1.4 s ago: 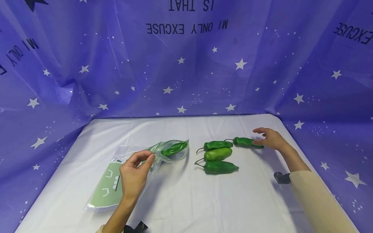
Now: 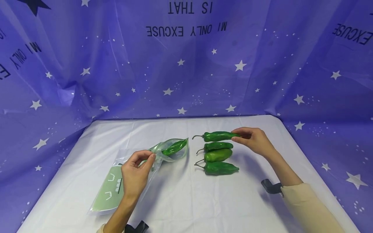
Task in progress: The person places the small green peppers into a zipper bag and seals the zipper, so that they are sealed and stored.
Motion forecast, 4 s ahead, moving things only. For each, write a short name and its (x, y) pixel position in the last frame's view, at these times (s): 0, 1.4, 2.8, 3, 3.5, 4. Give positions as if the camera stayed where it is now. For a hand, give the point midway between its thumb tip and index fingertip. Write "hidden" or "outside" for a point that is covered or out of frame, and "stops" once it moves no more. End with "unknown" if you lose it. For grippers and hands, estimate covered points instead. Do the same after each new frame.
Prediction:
slender dark green pepper: (220, 136) (181, 146) (170, 153) (170, 152) (168, 154) (167, 157)
left hand: (151, 155) (160, 156) (156, 154) (155, 155) (154, 156) (152, 161)
right hand: (232, 137) (184, 148) (176, 152) (178, 151) (179, 152) (215, 138)

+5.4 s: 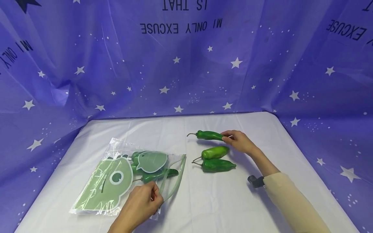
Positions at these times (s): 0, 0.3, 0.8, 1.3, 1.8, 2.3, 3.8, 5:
slender dark green pepper: (160, 175) (162, 162) (163, 161) (162, 162) hidden hidden hidden hidden
dark green pepper: (210, 135) (205, 134) (199, 145) (187, 148) (176, 147) (171, 147) (165, 150) (164, 151)
left hand: (156, 197) (157, 177) (165, 177) (168, 176) (166, 175) (166, 173) (172, 172) (169, 175)
right hand: (221, 137) (216, 136) (209, 143) (194, 146) (183, 146) (178, 146) (170, 148) (170, 150)

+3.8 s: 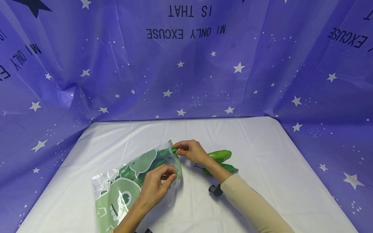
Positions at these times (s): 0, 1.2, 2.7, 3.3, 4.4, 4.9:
clear zipper bag with green dinosaur print: (136, 185) (134, 187) (128, 184) (128, 184) (138, 182) (140, 180)
light green pepper: (219, 156) (219, 156) (219, 156) (218, 154) (193, 157) (184, 157)
left hand: (175, 175) (172, 178) (163, 174) (164, 175) (175, 175) (179, 175)
right hand: (173, 151) (173, 153) (228, 155) (231, 153) (203, 154) (190, 155)

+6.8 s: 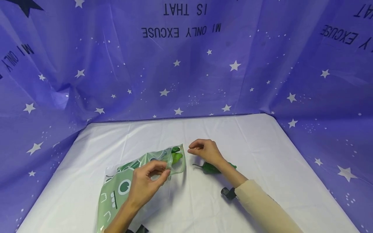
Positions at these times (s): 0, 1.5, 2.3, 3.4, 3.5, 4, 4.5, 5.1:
thick dark green pepper: (217, 168) (219, 166) (213, 154) (205, 155) (203, 155) (190, 153) (181, 154) (177, 155)
left hand: (167, 171) (158, 175) (158, 176) (166, 169) (167, 169) (170, 172) stops
right hand: (188, 151) (225, 174) (223, 160) (213, 152) (211, 152) (197, 151) (186, 149) (183, 151)

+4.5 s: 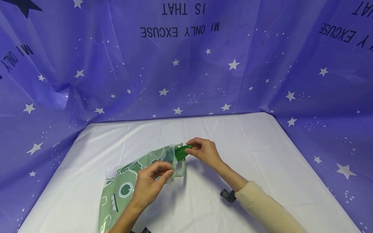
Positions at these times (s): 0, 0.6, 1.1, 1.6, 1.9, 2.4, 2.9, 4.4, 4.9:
clear zipper bag with green dinosaur print: (136, 182) (135, 183) (135, 184) (136, 184) (136, 184) (136, 184) (137, 185) (149, 187) (155, 175)
thick dark green pepper: (180, 153) (177, 154) (172, 154) (170, 154) (171, 154) (173, 155) (177, 160) hidden hidden
left hand: (171, 172) (170, 172) (173, 171) (173, 173) (171, 172) (170, 171) (172, 173) (196, 223) (200, 194)
right hand: (185, 149) (183, 151) (176, 152) (173, 153) (174, 153) (174, 156) (181, 153) (181, 148) (182, 136)

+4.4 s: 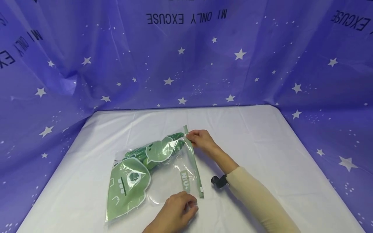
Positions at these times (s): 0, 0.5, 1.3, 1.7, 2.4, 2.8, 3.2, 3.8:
clear zipper bag with green dinosaur print: (153, 173) (159, 163) (158, 162) (158, 162) (161, 163) (162, 164) (162, 165) (167, 172)
left hand: (197, 208) (202, 181) (192, 184) (193, 177) (202, 184) (205, 182) (205, 186) (209, 207)
right hand: (185, 137) (186, 126) (193, 133) (198, 144) (204, 171) (206, 177) (205, 165) (208, 142)

